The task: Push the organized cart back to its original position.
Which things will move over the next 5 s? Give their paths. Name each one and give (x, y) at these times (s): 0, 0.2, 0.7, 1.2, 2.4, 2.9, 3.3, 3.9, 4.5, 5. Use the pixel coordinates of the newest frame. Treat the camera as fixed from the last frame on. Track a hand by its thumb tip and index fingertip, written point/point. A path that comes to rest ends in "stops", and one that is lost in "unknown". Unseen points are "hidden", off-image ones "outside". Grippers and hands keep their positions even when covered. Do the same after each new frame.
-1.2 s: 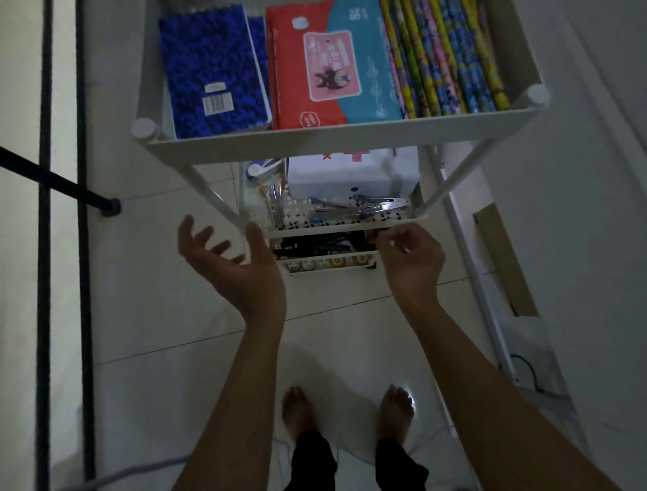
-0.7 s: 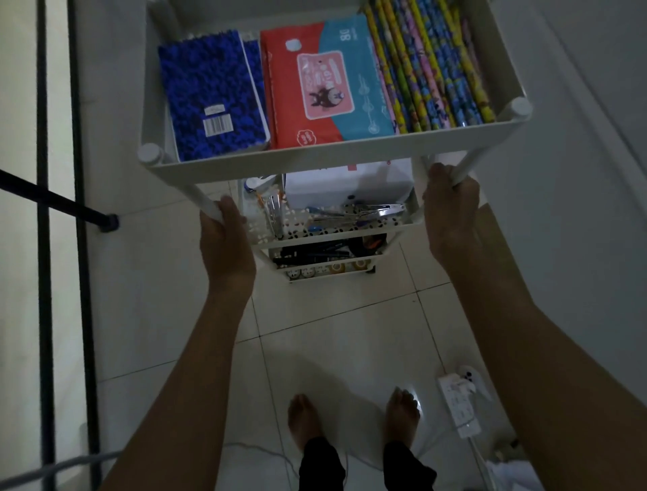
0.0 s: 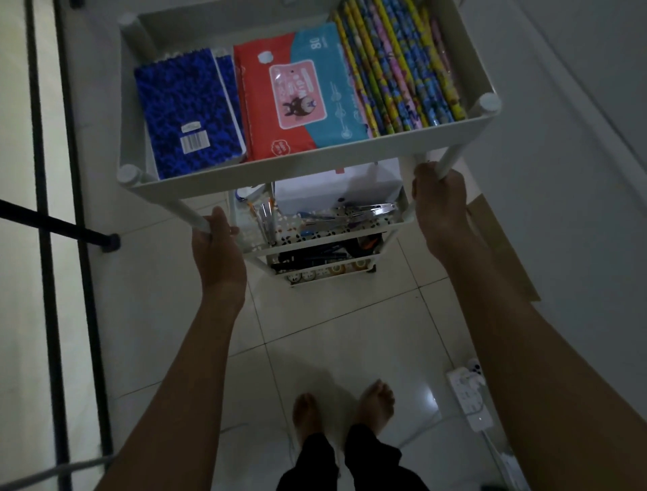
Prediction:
white multi-tier storage cart: (315, 162) (329, 160) (408, 174) (462, 178) (492, 166) (546, 181) (599, 195) (615, 178) (600, 179) (605, 176)
left hand: (215, 208)/(227, 220) (229, 199)/(241, 212) (298, 167)/(305, 181) (364, 137)/(368, 158) (404, 124)/(412, 121) (459, 130)/(468, 117) (527, 117)/(535, 113) (529, 120)/(547, 110) (517, 126)/(534, 118) (530, 125)/(538, 104)
right hand: (421, 171)/(421, 181) (444, 174)/(437, 185) (526, 218)/(514, 225) (573, 247)/(554, 256) (573, 251)/(554, 256) (624, 278)/(595, 284) (608, 304)/(623, 316) outside (633, 305)/(631, 295) (646, 305)/outside

